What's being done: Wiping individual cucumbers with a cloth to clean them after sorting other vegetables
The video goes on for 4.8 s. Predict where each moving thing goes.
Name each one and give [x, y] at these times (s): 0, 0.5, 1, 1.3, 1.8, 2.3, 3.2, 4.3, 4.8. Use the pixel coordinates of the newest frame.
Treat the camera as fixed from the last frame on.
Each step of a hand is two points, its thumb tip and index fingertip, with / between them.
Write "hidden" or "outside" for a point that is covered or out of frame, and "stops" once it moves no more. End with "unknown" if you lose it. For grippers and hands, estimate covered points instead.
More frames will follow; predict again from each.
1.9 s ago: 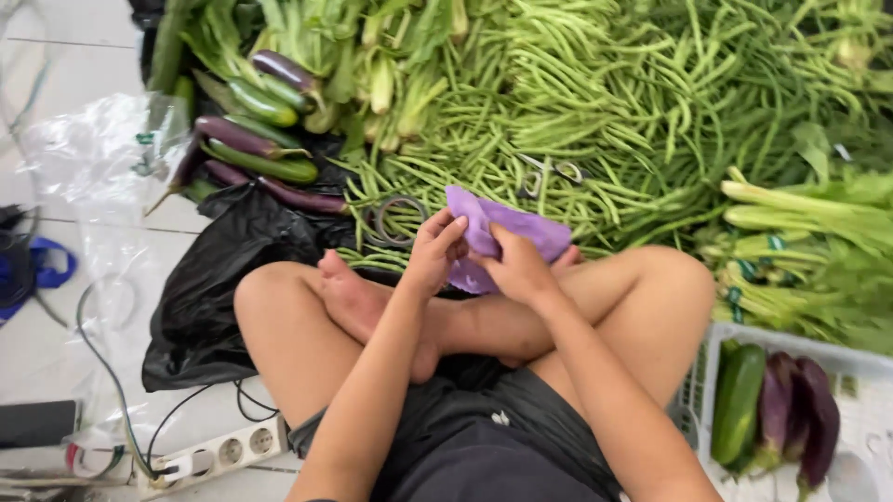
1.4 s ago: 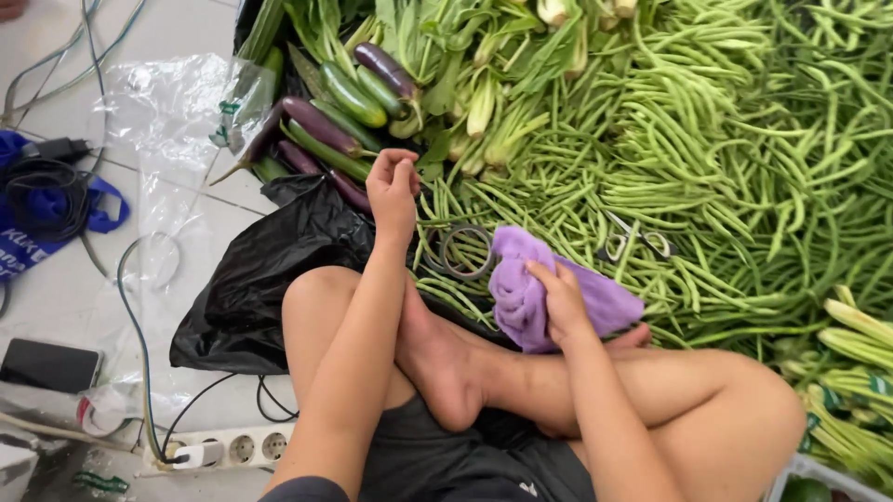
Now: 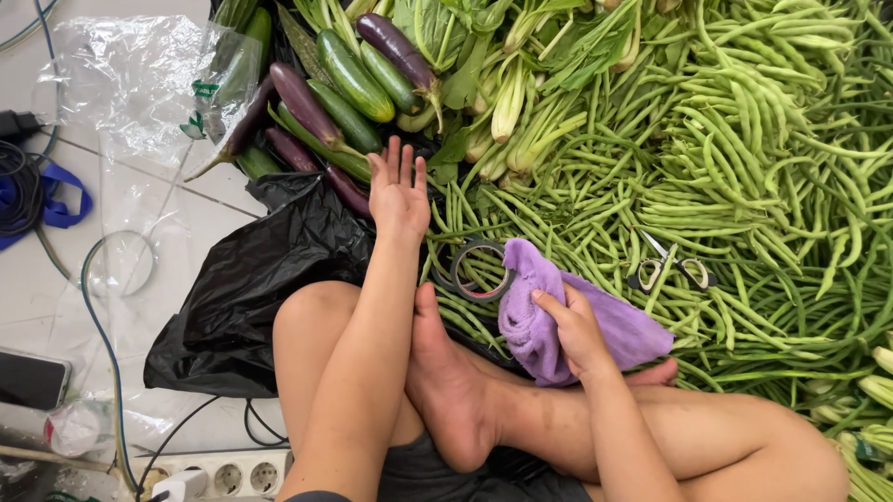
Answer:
purple cloth: [572, 318] [573, 312] [585, 315] [573, 307] [601, 329] [584, 301] [600, 319] [615, 301] [614, 306]
green cucumber: [345, 116] [349, 123] [384, 151] [451, 215] [549, 265] [511, 241] hidden [562, 289] [584, 302]
left hand: [369, 157]/[383, 149] [349, 137]/[372, 142] [391, 144]/[402, 167] [478, 285]/[470, 230] [587, 293]/[568, 275] [558, 257]/[540, 241] [556, 245]/[590, 268] [599, 326]/[570, 290] [597, 350]/[584, 335]
right hand: [535, 292]/[532, 284] [590, 284]/[573, 272] [536, 288]/[597, 261] [557, 274]/[590, 251] [622, 272]/[601, 264] [632, 278]/[627, 264] [560, 304]/[556, 266] [607, 267]/[649, 251] [658, 259]/[641, 251]

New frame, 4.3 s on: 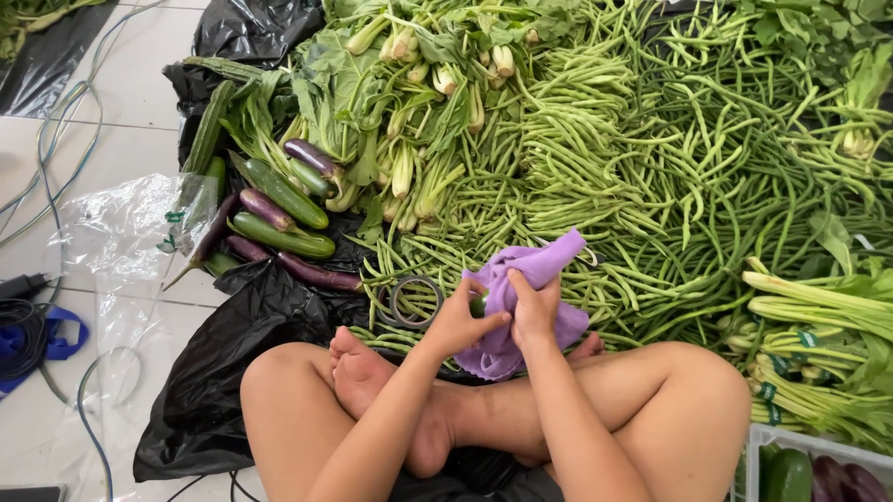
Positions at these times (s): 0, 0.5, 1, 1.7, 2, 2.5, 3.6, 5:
purple cloth: [519, 300] [516, 302] [512, 299] [507, 304] [513, 308] [505, 324] [515, 298] [505, 307]
green cucumber: [479, 303] [494, 306] [486, 310] [480, 307] [478, 306] hidden [493, 295] [470, 275]
left hand: [506, 321]/[483, 301] [505, 338]/[499, 332] [504, 334]/[498, 327] [493, 320]/[485, 295] [490, 334]/[480, 298] [475, 353]/[481, 342] [479, 318]/[472, 294] [452, 252]/[475, 262]
right hand: [502, 273]/[534, 255] [530, 254]/[526, 255] [509, 250]/[513, 262] [473, 285]/[480, 241] [497, 272]/[515, 259] [529, 286]/[517, 282] [527, 263]/[530, 255] [452, 279]/[489, 244]

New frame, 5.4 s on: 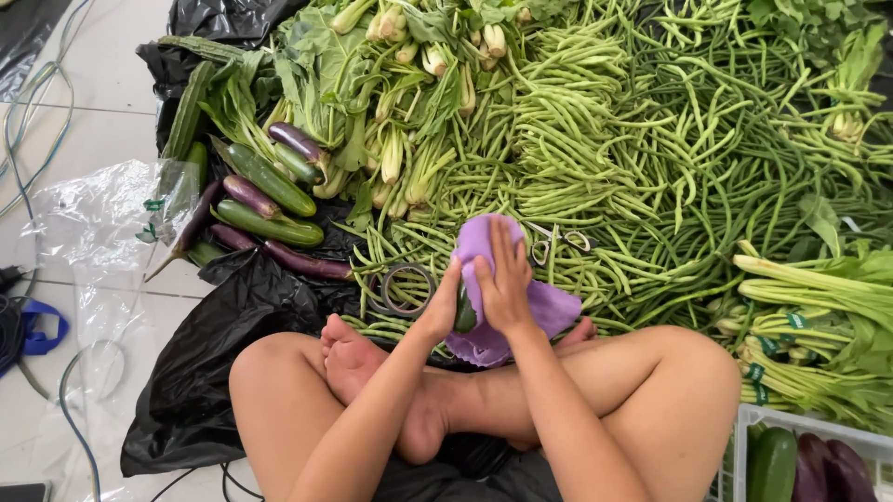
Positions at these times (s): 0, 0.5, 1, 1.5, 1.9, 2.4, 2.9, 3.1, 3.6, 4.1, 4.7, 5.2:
green cucumber: [466, 290] [463, 288] [463, 271] [454, 263] [457, 263] [449, 258] [447, 258] [450, 261] [457, 283] [452, 276] [461, 265] [451, 271]
left hand: [451, 247]/[473, 258] [461, 245]/[469, 249] [448, 243]/[464, 244] [430, 248]/[449, 247] [432, 245]/[455, 243] [426, 236]/[448, 232] [423, 246]/[461, 243] [426, 246]/[465, 255] [450, 250]/[480, 254] [447, 240]/[475, 259] [450, 232]/[470, 264] [446, 255]/[444, 243]
right hand: [473, 262]/[486, 227] [472, 264]/[485, 228] [492, 260]/[488, 225] [466, 272]/[468, 234] [472, 263]/[471, 237] [463, 270]/[463, 248] [485, 265]/[483, 264] [516, 258]/[506, 258] [466, 271]/[451, 238] [457, 268]/[456, 228] [462, 261]/[475, 228] [454, 288]/[466, 253]

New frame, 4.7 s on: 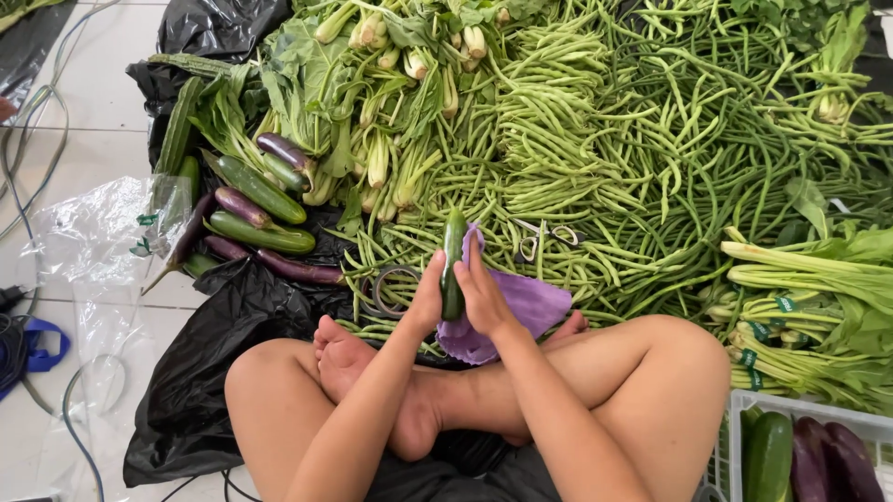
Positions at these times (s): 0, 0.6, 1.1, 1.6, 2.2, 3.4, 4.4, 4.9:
green cucumber: [452, 265] [443, 271] [435, 256] [418, 254] [464, 271] [440, 257] stops
left hand: [440, 232]/[462, 264] [437, 256]/[436, 244] [418, 247]/[442, 247] [396, 228]/[432, 252] [475, 271]/[465, 250] [437, 255]/[439, 251] stops
right hand: [452, 260]/[464, 228] [445, 287]/[457, 253] [438, 302]/[442, 253] [435, 306]/[436, 259] [505, 252]/[489, 228] [466, 293]/[485, 258] [467, 271]/[488, 275] [532, 244]/[532, 249]

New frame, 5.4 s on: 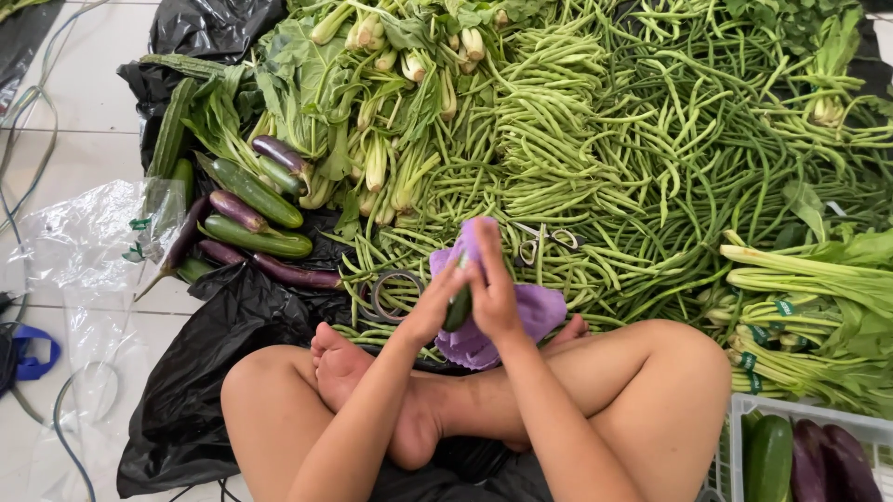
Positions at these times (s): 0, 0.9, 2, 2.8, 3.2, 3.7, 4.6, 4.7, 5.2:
purple cloth: [491, 304] [488, 310] [492, 310] [500, 303] stops
green cucumber: [459, 293] [478, 274] [466, 330] [473, 319] [459, 322] [485, 310] [471, 309] stops
left hand: [477, 260]/[472, 249] [486, 311]/[475, 289] [489, 306]/[489, 308] [484, 302]/[469, 297] [464, 287]/[474, 321] [485, 273]/[490, 316] [464, 265]/[492, 288] [458, 260]/[486, 285] [466, 267]/[485, 308]
right hand: [468, 259]/[474, 221] [468, 265]/[476, 256] [519, 252]/[518, 239] [522, 260]/[494, 263] [505, 251]/[493, 233] [533, 234]/[518, 240] [525, 237]/[507, 260] [518, 234]/[506, 233] [490, 245]/[524, 209]

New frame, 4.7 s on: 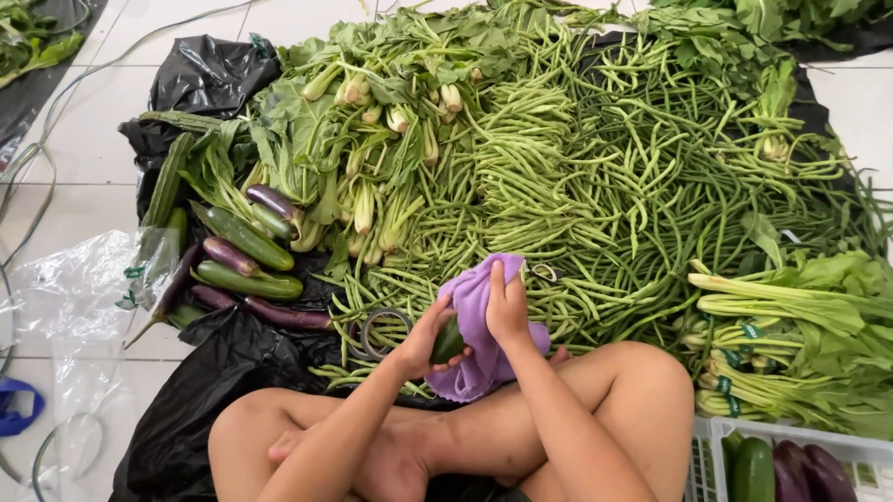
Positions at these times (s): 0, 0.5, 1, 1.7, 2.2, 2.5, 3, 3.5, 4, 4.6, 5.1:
purple cloth: [483, 328] [484, 326] [481, 328] [469, 328] [466, 329] [481, 332] [464, 326] [469, 333] stops
green cucumber: [452, 336] [456, 337] [457, 332] [462, 324] [466, 319] [468, 316] [415, 273] [436, 300] [457, 327] [448, 326] [436, 329]
left hand: [442, 292]/[469, 316] [450, 298]/[470, 338] [466, 313]/[463, 308] [420, 284]/[450, 294] [422, 275]/[442, 286] [476, 348]/[471, 318] [410, 272]/[394, 271] [420, 276]/[442, 294] [447, 301]/[458, 296] [445, 291]/[459, 304] [431, 287]/[452, 299]
right hand: [496, 266]/[486, 265] [470, 277]/[501, 242] [463, 284]/[466, 244] [426, 315]/[433, 265] [423, 313]/[416, 274] [490, 262]/[485, 285] [439, 298]/[431, 275] [453, 292]/[439, 281] [462, 282]/[470, 242] [453, 286]/[458, 243] [429, 304]/[439, 250]

